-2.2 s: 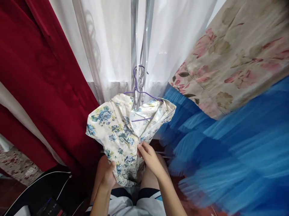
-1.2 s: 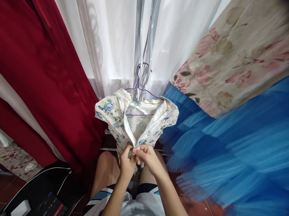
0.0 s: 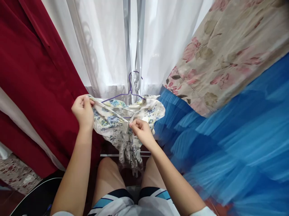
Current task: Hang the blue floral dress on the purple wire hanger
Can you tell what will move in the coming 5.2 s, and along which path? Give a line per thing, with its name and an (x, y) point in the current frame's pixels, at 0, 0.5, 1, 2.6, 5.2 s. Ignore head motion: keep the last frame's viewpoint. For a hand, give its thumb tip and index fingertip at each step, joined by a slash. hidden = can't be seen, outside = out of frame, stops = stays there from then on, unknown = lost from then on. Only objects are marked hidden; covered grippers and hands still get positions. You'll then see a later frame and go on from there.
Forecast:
blue floral dress: (129, 127) (144, 145) (146, 169) (135, 135) hidden
purple wire hanger: (130, 96) (130, 96) (130, 96) (129, 94) (141, 93)
left hand: (88, 98)/(91, 100) (126, 126)/(127, 126) (144, 152)/(145, 144) (107, 102)/(103, 99) unknown
right hand: (129, 123)/(134, 129) (159, 140)/(161, 147) (155, 141)/(158, 146) (164, 109)/(158, 112) (153, 145)/(153, 142)

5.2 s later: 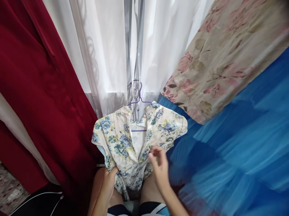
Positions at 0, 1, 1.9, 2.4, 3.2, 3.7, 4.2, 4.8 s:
blue floral dress: hidden (134, 143) (136, 140) (139, 139) (140, 136) (135, 138) (147, 140) (149, 129)
right hand: (152, 153)/(152, 150) (134, 161)/(135, 170) (148, 122)/(145, 127) (145, 120)/(145, 127) (142, 122)/(141, 125) (143, 139)/(149, 147) (157, 144)/(160, 153) (152, 138)/(154, 144)

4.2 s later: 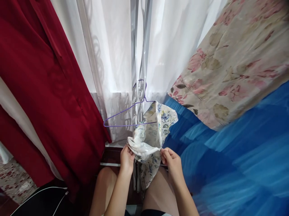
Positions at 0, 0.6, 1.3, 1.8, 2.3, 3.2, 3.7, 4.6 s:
blue floral dress: (151, 144) (154, 133) (156, 175) (153, 193) (140, 168) (133, 156) (133, 165) (133, 155)
purple wire hanger: (141, 112) (141, 112) (141, 112) (141, 112) (141, 112) (141, 112) (141, 112) (149, 113)
left hand: (129, 142)/(129, 143) (147, 147)/(151, 150) (155, 163)/(160, 168) (142, 185)/(147, 181) (108, 149)/(105, 152) (105, 163)/(100, 165) unknown
right hand: (162, 149)/(165, 160) (156, 141)/(158, 149) (150, 159)/(144, 163) (157, 167)/(151, 183) (162, 149)/(158, 142) (147, 125)/(152, 132) (146, 128)/(152, 135) (147, 136)/(150, 131)

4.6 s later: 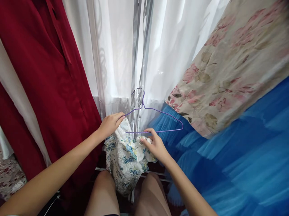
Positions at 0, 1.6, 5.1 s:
blue floral dress: (127, 157) (135, 154) (123, 149)
purple wire hanger: (145, 119) (139, 111) (127, 110)
left hand: (125, 118)/(125, 119) (103, 119)/(105, 122) (112, 168)/(107, 164)
right hand: (142, 140)/(145, 136) (179, 131)/(168, 133) (138, 159)/(136, 169)

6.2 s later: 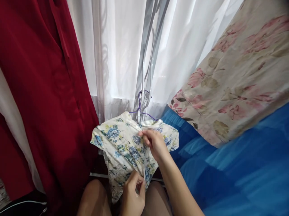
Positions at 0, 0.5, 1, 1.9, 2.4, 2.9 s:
blue floral dress: (132, 153) (137, 161) (131, 146) (147, 207) (164, 183) (137, 166)
purple wire hanger: (140, 114) (140, 114) (140, 114) (140, 114) (140, 114) (135, 121)
left hand: (145, 184)/(145, 189) (139, 134)/(143, 130) (96, 110)/(98, 113) (153, 180)/(154, 179) (137, 198)/(140, 197) (104, 145)/(101, 150)
right hand: (144, 131)/(141, 137) (144, 134)/(142, 141) (141, 147)/(139, 154) (153, 175)/(138, 185) (181, 151)/(173, 142) (155, 123)/(149, 122)

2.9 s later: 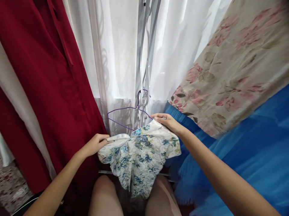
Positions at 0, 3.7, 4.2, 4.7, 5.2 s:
blue floral dress: (140, 157) (140, 155) (138, 154) (137, 154) (150, 146)
purple wire hanger: (135, 118) (151, 116) stops
left hand: (109, 141)/(107, 146) (132, 175)/(130, 168) (133, 176)/(131, 169) (123, 172)/(120, 166) (145, 174)/(147, 168)
right hand: (154, 119)/(149, 118) (146, 162)/(148, 158) (148, 166)/(147, 167) (147, 170)/(149, 178) (147, 173)/(148, 182)

